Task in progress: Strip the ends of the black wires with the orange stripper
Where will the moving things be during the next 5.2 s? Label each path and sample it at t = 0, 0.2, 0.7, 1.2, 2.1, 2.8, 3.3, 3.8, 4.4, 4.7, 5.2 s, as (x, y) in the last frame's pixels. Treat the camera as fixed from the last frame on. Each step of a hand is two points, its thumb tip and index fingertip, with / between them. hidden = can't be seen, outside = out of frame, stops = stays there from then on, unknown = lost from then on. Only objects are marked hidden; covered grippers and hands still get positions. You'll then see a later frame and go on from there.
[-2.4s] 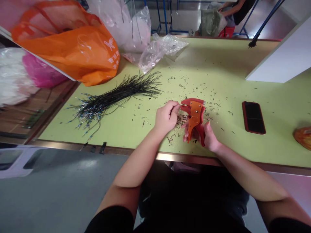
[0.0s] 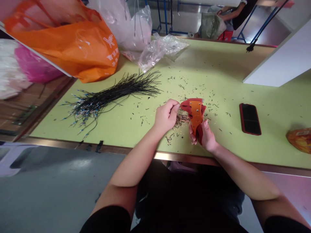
orange wire stripper: (195, 116) (194, 117) (237, 114) (201, 111) (196, 117) (197, 117) (198, 116) (233, 115) (201, 112) stops
short black wire: (175, 106) (174, 105) (173, 105) (173, 104) (175, 107) (176, 108) (178, 108) (147, 98) (181, 111) (185, 113) (190, 114)
right hand: (207, 119)/(190, 133) (205, 126)/(189, 133) (211, 124)/(207, 125) (197, 120)/(188, 114) (191, 123)/(188, 129) (194, 120)/(191, 131) (194, 121)/(195, 133) (221, 122)/(207, 124) (203, 117)/(190, 122) stops

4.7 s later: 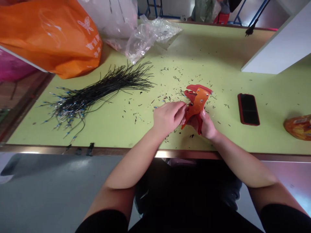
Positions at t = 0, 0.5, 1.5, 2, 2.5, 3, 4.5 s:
orange wire stripper: (197, 105) (198, 105) (199, 105) (198, 106) (194, 110) (193, 110) (204, 105)
short black wire: (182, 107) (187, 108) (188, 111) (174, 97) (175, 99) stops
left hand: (182, 106)/(184, 107) (186, 109)/(187, 110) (187, 110)/(188, 111) (171, 98)/(175, 99) (174, 100)/(176, 100) (174, 101)/(175, 102) (175, 100)/(177, 99)
right hand: (202, 109)/(187, 117) (201, 108)/(187, 118) (196, 112)/(193, 123) (207, 104)/(190, 118) (204, 108)/(188, 123) (198, 111)/(190, 126) (209, 110)/(190, 114)

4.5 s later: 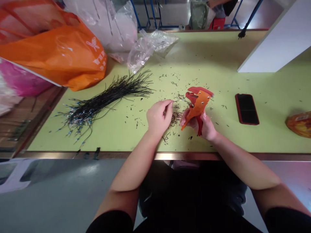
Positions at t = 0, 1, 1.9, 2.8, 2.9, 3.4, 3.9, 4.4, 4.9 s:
orange wire stripper: (198, 107) (196, 108) (199, 108) (190, 111) stops
short black wire: (169, 105) (184, 114) (186, 116) (172, 102) stops
left hand: (171, 104)/(173, 103) (183, 114)/(183, 115) (185, 115)/(185, 119) (171, 103)/(174, 103) (170, 103)/(175, 102) (171, 104)/(173, 104) stops
right hand: (202, 112)/(186, 117) (198, 114)/(184, 114) (195, 114)/(186, 120) (198, 111)/(183, 124) (198, 111)/(183, 123) (198, 112)/(183, 124) (195, 115)/(184, 126) (193, 113)/(184, 125) (194, 113)/(184, 125)

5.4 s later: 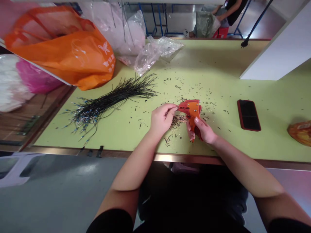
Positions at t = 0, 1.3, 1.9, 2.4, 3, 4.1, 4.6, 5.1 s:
short black wire: (175, 107) (175, 106) (184, 115) (187, 117) (187, 118) (175, 104) (175, 106) (174, 107)
left hand: (175, 107)/(177, 108) (176, 106)/(177, 107) (184, 114)/(186, 116) (186, 118)/(188, 117) (187, 118)/(188, 118) (172, 106)/(177, 104) (175, 107)/(177, 107) (173, 107)/(177, 107)
right hand: (195, 118)/(190, 130) (197, 119)/(184, 124) (198, 115)/(184, 118) (201, 115)/(187, 124) (200, 114)/(187, 126) (202, 112)/(185, 126) (202, 112)/(186, 126) (197, 114)/(186, 127)

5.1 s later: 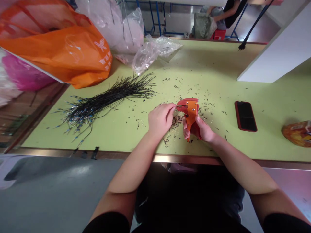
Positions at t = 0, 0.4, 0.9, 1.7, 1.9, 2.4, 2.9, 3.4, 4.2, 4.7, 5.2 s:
orange wire stripper: (190, 115) (192, 116) (197, 116) (193, 112) (194, 112) (198, 112) (199, 113) (199, 112) (193, 114) (192, 116) (191, 116)
short black wire: (173, 107) (173, 108) (164, 105) (178, 113) (182, 115) (186, 118) (187, 120) (187, 121) (175, 106) (174, 107) (172, 108)
left hand: (173, 108)/(176, 107) (172, 108)/(175, 108) (160, 100)/(163, 102) (179, 111)/(181, 113) (182, 114)/(184, 115) (186, 118)/(188, 119) (187, 119)/(188, 121) (187, 119)/(188, 119) (175, 107)/(178, 105) (174, 107)/(178, 107) (172, 108)/(176, 107)
right hand: (197, 115)/(185, 128) (191, 120)/(188, 132) (199, 127)/(194, 131) (202, 114)/(181, 121) (202, 113)/(181, 120) (203, 117)/(184, 120) (203, 118)/(188, 128) (198, 115)/(193, 128) (199, 114)/(185, 126) (198, 116)/(184, 127) (195, 117)/(186, 130)

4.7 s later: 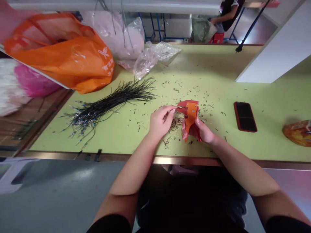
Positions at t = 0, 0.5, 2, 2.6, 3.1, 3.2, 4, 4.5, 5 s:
orange wire stripper: (190, 117) (190, 117) (192, 114) (196, 113) (198, 114) (198, 114) (193, 115) (191, 118) (190, 119)
short black wire: (173, 109) (172, 111) (179, 116) (184, 120) (185, 122) (185, 122) (174, 109) (172, 110) (172, 111)
left hand: (173, 110)/(177, 109) (171, 110)/(175, 110) (180, 115)/(181, 117) (183, 119)/(185, 119) (186, 121)/(187, 122) (186, 121)/(187, 122) (176, 109)/(177, 110) (174, 110)/(176, 109) (173, 111)/(175, 111)
right hand: (196, 117)/(184, 129) (193, 119)/(186, 132) (199, 116)/(181, 123) (204, 115)/(184, 118) (205, 116)/(187, 127) (203, 117)/(188, 128) (202, 112)/(186, 126) (199, 116)/(185, 129) (198, 117)/(184, 130)

